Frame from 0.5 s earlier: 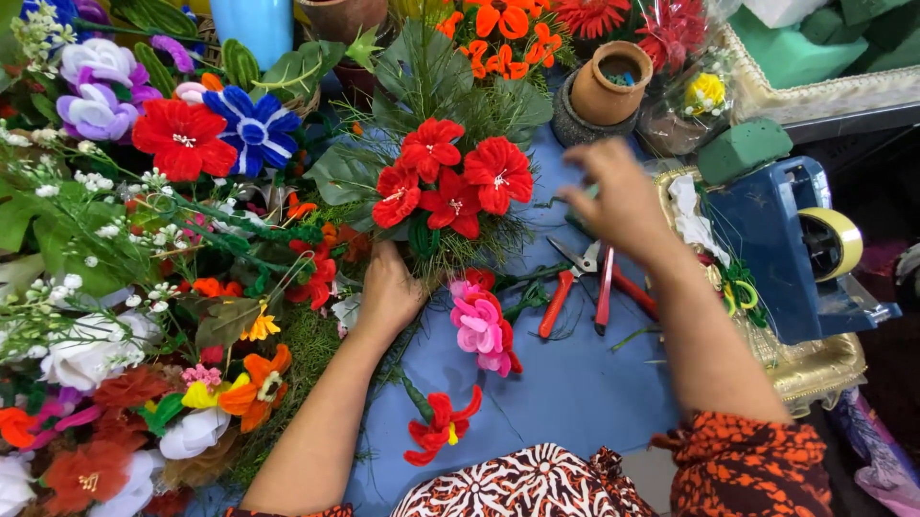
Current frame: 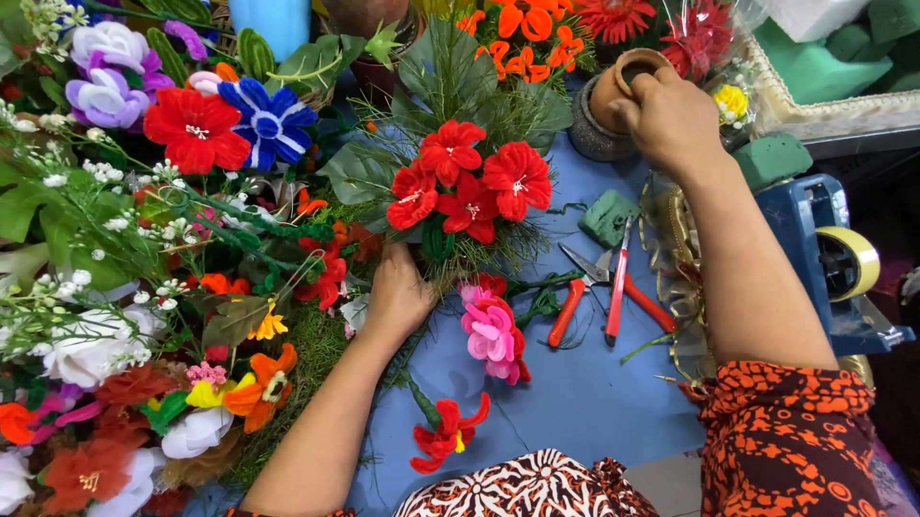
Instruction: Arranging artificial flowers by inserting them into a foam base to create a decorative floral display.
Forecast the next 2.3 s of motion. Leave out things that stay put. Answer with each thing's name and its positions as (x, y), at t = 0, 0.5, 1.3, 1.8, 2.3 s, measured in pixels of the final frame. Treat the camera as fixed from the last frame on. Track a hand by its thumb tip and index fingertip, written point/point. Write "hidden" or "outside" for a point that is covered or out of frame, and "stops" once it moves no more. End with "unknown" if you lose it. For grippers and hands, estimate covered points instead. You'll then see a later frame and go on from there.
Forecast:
small terracotta pot: (628, 90) (630, 115) (639, 152) (652, 152) (652, 152)
round gray stone pot: (598, 132) (601, 151) (610, 183) (616, 185) (621, 187)
small green foam block: (608, 218) (608, 218) (625, 244) (634, 242) (642, 240)
red flower arrangement with green leaves: (460, 175) (460, 175) (460, 177) (460, 178) (442, 191)
left hand: (443, 273)/(412, 254) (448, 274)/(411, 256) (461, 275)/(410, 244) (450, 275)/(408, 242) (440, 289)/(400, 270)
right hand: (616, 103)/(639, 102) (621, 116)/(647, 127) (639, 168)/(661, 139) (577, 146)/(579, 122) (534, 138)/(559, 121)

